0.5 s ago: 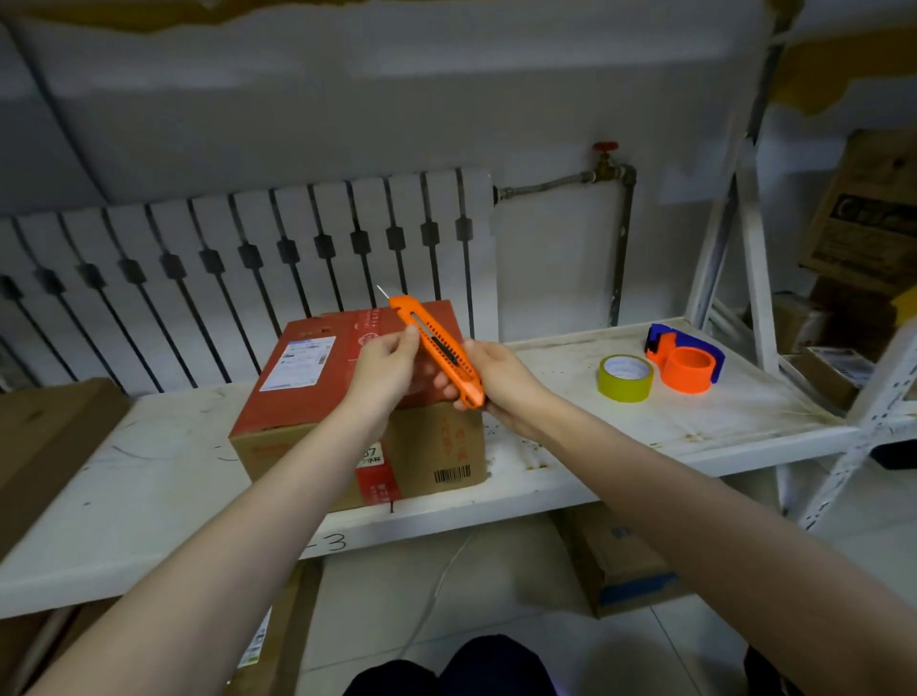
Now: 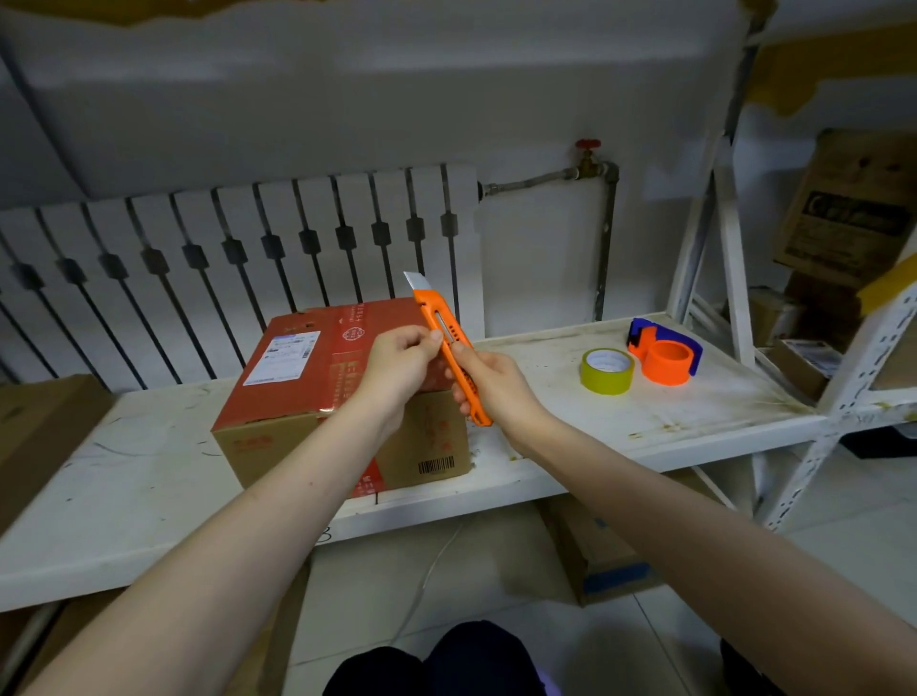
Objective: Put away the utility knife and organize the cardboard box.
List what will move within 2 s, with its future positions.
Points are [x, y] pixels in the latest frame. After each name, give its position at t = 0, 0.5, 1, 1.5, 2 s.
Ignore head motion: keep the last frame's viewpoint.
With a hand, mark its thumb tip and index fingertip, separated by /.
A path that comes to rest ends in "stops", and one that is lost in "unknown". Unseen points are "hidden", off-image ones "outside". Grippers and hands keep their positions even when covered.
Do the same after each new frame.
orange utility knife: [454, 356] [469, 359] [474, 364] [494, 333] [551, 381]
left hand: [439, 331]/[454, 349] [452, 336]/[470, 350] [457, 338]/[474, 352] [461, 335]/[458, 332] [458, 389]/[467, 360]
right hand: [456, 339]/[445, 375] [470, 352]/[454, 374] [472, 368]/[457, 376] [512, 363]/[506, 357] [549, 389]/[558, 383]

